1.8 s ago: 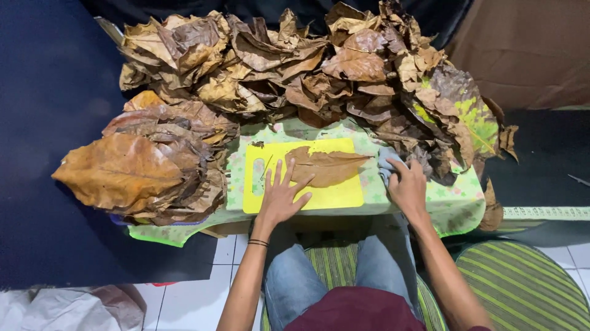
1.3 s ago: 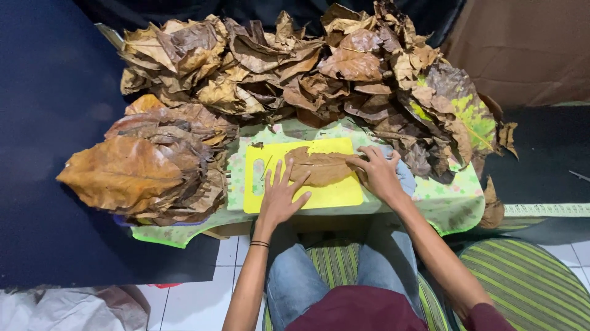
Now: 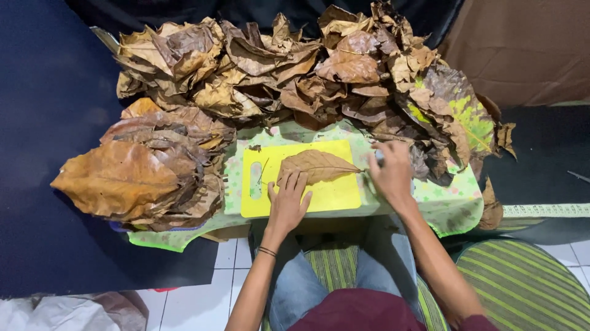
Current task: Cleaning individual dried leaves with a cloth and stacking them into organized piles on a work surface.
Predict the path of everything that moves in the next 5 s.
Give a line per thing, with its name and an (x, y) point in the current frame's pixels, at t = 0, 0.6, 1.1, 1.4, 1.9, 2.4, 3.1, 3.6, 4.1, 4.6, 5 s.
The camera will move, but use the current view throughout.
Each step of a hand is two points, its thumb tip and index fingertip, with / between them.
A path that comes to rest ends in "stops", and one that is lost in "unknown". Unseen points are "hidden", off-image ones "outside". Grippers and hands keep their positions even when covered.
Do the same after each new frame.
light blue cloth: (379, 158) (319, 160) (288, 171) (312, 168) (324, 152) (297, 168) (319, 147) (316, 166) (343, 155) (294, 176) (344, 175)
left hand: (311, 193)/(307, 176) (316, 199)/(307, 184) (316, 200)/(303, 190) (315, 199)/(307, 180) (315, 200)/(308, 180) (315, 199)/(306, 183) (313, 199)/(307, 179) (314, 199)/(308, 180) (306, 207)/(301, 184) (305, 208)/(298, 190) (305, 207)/(301, 185)
right hand: (371, 155)/(372, 149) (326, 161)/(319, 156) (304, 180)/(289, 174) (326, 179)/(316, 172) (347, 156)/(327, 153) (308, 183)/(300, 176) (343, 151)/(328, 152) (333, 178)/(325, 170) (366, 157)/(350, 158) (311, 181)/(301, 181) (368, 175)/(352, 179)

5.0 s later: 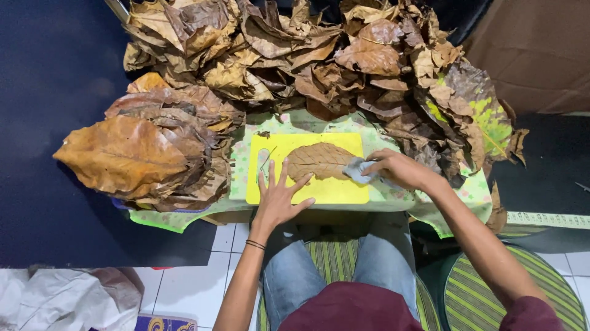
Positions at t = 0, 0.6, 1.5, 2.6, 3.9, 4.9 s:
light blue cloth: (361, 170) (308, 159) (294, 154) (386, 155) stops
tan dried leaf with torn edge: (322, 161) (319, 165) (313, 167) (323, 163) (316, 126) (106, 117)
left hand: (315, 199)/(312, 176) (315, 199)/(310, 178) (314, 200)/(309, 180) (299, 170)/(290, 157) (278, 118)/(275, 117) (28, 107)/(19, 105)
right hand: (381, 171)/(363, 174) (321, 170)/(310, 164) (309, 164)/(297, 159) (361, 173)/(362, 170) (360, 149)/(364, 150) (166, 143)/(170, 141)

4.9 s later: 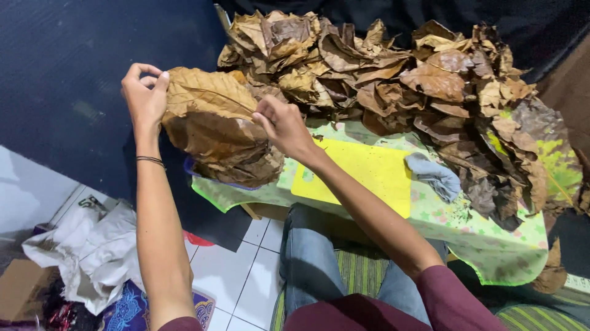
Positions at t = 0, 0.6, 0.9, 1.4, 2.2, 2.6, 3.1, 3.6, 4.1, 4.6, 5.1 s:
light blue cloth: (435, 177) (435, 177) (435, 177) (435, 177) (435, 177) (435, 177) (435, 177) (435, 177) (435, 177) (435, 177) (421, 162)
tan dried leaf with torn edge: (208, 94) (208, 120) (202, 119) (210, 132) (203, 126) stops
glossy reddish-brown dried leaf: (437, 76) (437, 76) (437, 76) (437, 76) (437, 76) (437, 76) (466, 55) (458, 69) (364, 167) (371, 173) (370, 172)
left hand: (165, 75)/(161, 73) (172, 106)/(165, 98) (207, 120)/(198, 112) (214, 136)/(209, 128) (332, 83)/(330, 74) (413, 76)/(398, 75) (441, 53)/(435, 52) (395, 66)/(393, 70) (326, 154)/(327, 155) (355, 177)/(352, 160) (352, 178)/(348, 160)
right hand: (254, 118)/(257, 116) (234, 140)/(238, 137) (237, 144)/(240, 138) (232, 158)/(231, 153) (362, 99)/(362, 89) (439, 111)/(441, 103) (455, 106)/(452, 99) (503, 92)/(510, 78) (398, 168)/(401, 157) (399, 174)/(405, 168) (423, 174)/(423, 158)

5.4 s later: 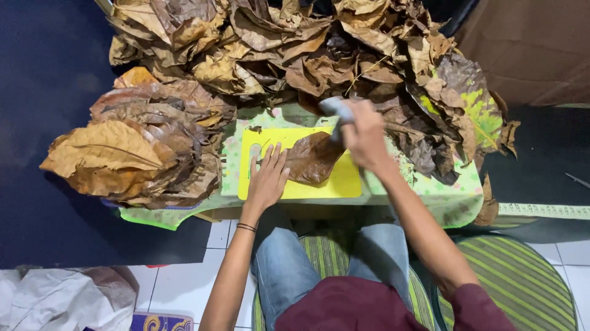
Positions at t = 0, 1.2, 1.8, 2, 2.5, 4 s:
light blue cloth: (339, 112) (295, 154) (327, 169) (334, 170) (287, 159) (324, 152)
left hand: (289, 168)/(288, 151) (282, 171)/(284, 151) (276, 170)/(275, 150) stops
right hand: (342, 122)/(338, 106) (310, 160)/(294, 152) (337, 175)/(321, 173) (353, 172)/(334, 171) (297, 163)/(278, 163) (342, 162)/(327, 153)

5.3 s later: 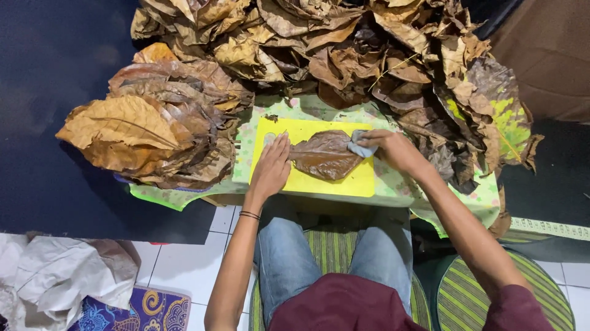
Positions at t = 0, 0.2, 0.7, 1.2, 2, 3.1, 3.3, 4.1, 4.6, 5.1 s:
light blue cloth: (362, 144) (356, 121) (316, 156) (363, 139) (360, 143) (355, 143) (380, 136) (330, 146) (376, 122) (326, 149)
right hand: (377, 152)/(361, 144) (367, 133)/(353, 120) (324, 170)/(311, 156) (361, 152)/(359, 137) (354, 155)/(352, 144) (352, 156)/(346, 147) (379, 150)/(374, 139) (334, 159)/(325, 148) (370, 134)/(367, 118) (330, 162)/(321, 152)

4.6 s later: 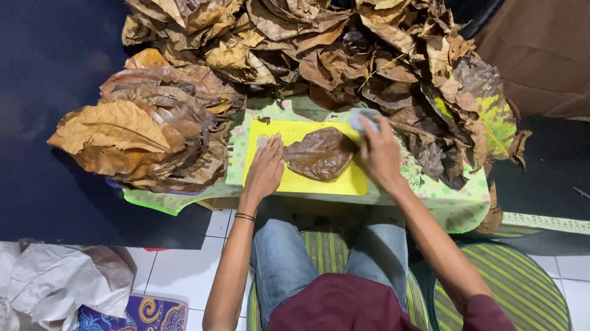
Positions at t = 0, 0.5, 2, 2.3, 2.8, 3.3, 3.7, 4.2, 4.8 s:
light blue cloth: (365, 121) (318, 149) (370, 132) (374, 129) (374, 129) (374, 134) (360, 120) (308, 155) (346, 134)
glossy reddish-brown dried leaf: (320, 154) (317, 155) (322, 155) (320, 156) (322, 142) (322, 162) stops
left hand: (285, 160)/(285, 142) (284, 160)/(285, 142) (288, 165)/(284, 143) (281, 166)/(284, 144) (274, 154)/(276, 146) (275, 159)/(270, 150) (283, 168)/(284, 153) stops
right hand: (359, 133)/(356, 117) (322, 162)/(313, 153) (365, 145)/(366, 129) (359, 170)/(343, 148) (357, 140)/(352, 134) (373, 140)/(390, 130) (358, 130)/(363, 117) (313, 171)/(306, 160) (354, 147)/(343, 133)

